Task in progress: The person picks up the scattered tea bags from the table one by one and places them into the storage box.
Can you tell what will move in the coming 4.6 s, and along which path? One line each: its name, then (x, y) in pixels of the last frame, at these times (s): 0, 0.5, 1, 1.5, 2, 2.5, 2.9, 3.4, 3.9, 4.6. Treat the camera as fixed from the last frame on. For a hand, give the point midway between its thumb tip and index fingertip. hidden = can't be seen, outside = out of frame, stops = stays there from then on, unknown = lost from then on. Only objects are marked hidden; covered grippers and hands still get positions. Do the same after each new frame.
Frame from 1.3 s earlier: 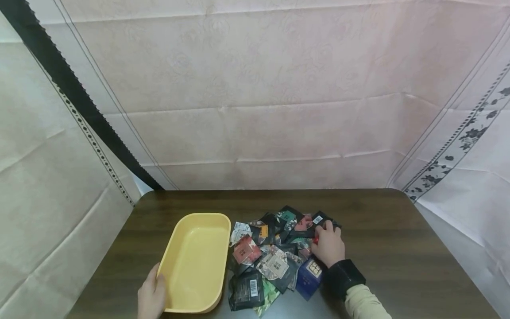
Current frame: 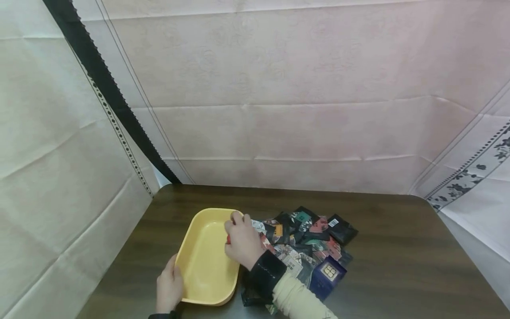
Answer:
shiny red tea bag: (229, 240) (191, 265) (189, 273) (196, 277) stops
dark blue tea bag: (327, 277) (327, 277) (327, 277) (327, 277) (327, 277) (327, 277) (327, 277) (322, 279) (333, 272) (313, 253)
right hand: (225, 236) (187, 262) (176, 269) (193, 256) (236, 242) (278, 243) (304, 249) (306, 267) (323, 267) (307, 250)

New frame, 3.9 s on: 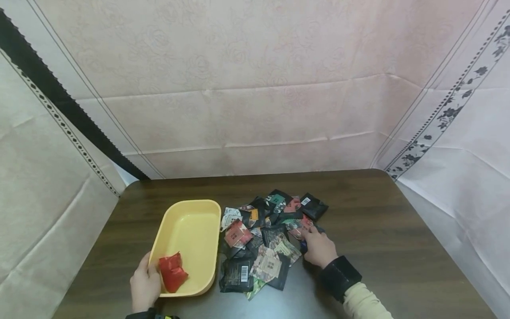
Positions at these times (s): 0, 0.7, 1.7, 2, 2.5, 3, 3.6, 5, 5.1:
dark blue tea bag: (304, 247) (285, 232) (200, 241) (184, 256) (196, 268) stops
right hand: (299, 245) (282, 231) (200, 241) (184, 254) (165, 261) (192, 242) (251, 221) (302, 208) (302, 208)

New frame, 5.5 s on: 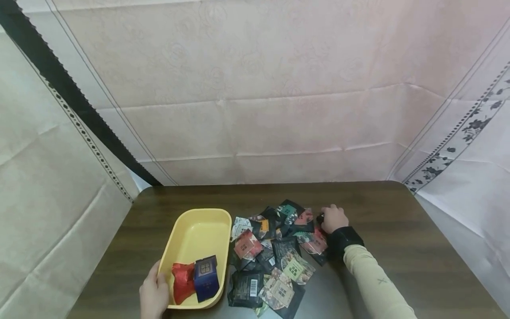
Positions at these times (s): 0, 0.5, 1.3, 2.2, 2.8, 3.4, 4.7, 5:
black tea bag with barcode: (321, 218) (306, 208) (221, 225) (195, 248) stops
coral and black tea bag: (317, 245) (317, 245) (317, 245) (317, 245) (317, 245) (310, 247) (320, 240) (310, 231)
right hand: (320, 217) (302, 211) (221, 226) (178, 251) (237, 228) (305, 240) (320, 240) (309, 232)

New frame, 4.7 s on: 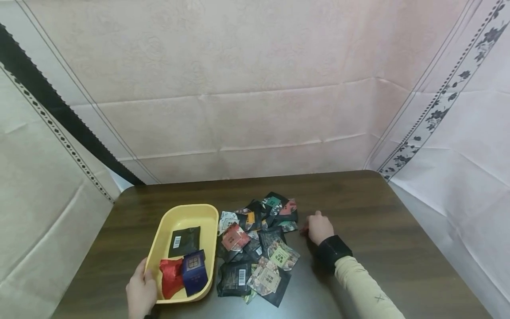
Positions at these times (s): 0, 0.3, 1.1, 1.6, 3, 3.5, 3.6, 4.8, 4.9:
coral and black tea bag: (305, 228) (295, 219) (213, 228) (172, 246) (175, 251) stops
right hand: (305, 228) (295, 221) (217, 226) (166, 250) (266, 214) (270, 205) (268, 203) (272, 206) (274, 205)

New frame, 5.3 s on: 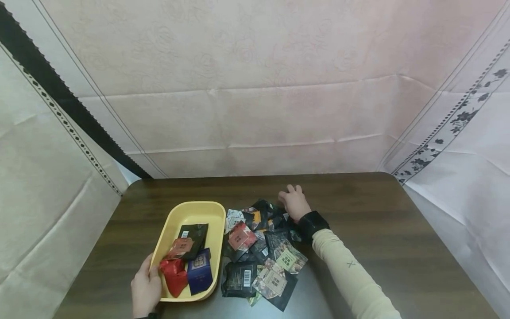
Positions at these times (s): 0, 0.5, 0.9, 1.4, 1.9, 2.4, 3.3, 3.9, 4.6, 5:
green and black tea bag: (283, 200) (231, 204) (195, 217) (176, 234) (190, 234) stops
pink and black tea bag: (300, 220) (300, 220) (300, 220) (300, 220) (300, 220) (300, 220) (299, 216) (302, 214) (270, 208) (235, 213)
right hand: (278, 200) (222, 211) (182, 234) (167, 243) (187, 234) (240, 214) (288, 220) (295, 215) (265, 206) (229, 213)

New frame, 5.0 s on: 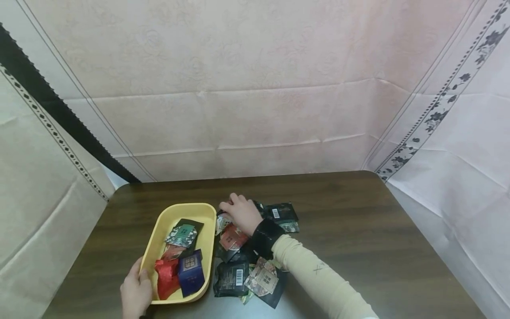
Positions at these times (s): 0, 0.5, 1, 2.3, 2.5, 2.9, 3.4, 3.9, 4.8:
pink and black tea bag: (226, 213) (188, 228) (179, 235) stops
black tea bag with barcode: (281, 214) (281, 214) (281, 214) (278, 214) (277, 214) (285, 213) (292, 207) (254, 203) (172, 254)
right hand: (220, 213) (178, 233) (168, 243) (270, 211) (269, 214) (280, 212) (286, 205) (248, 203) (165, 255)

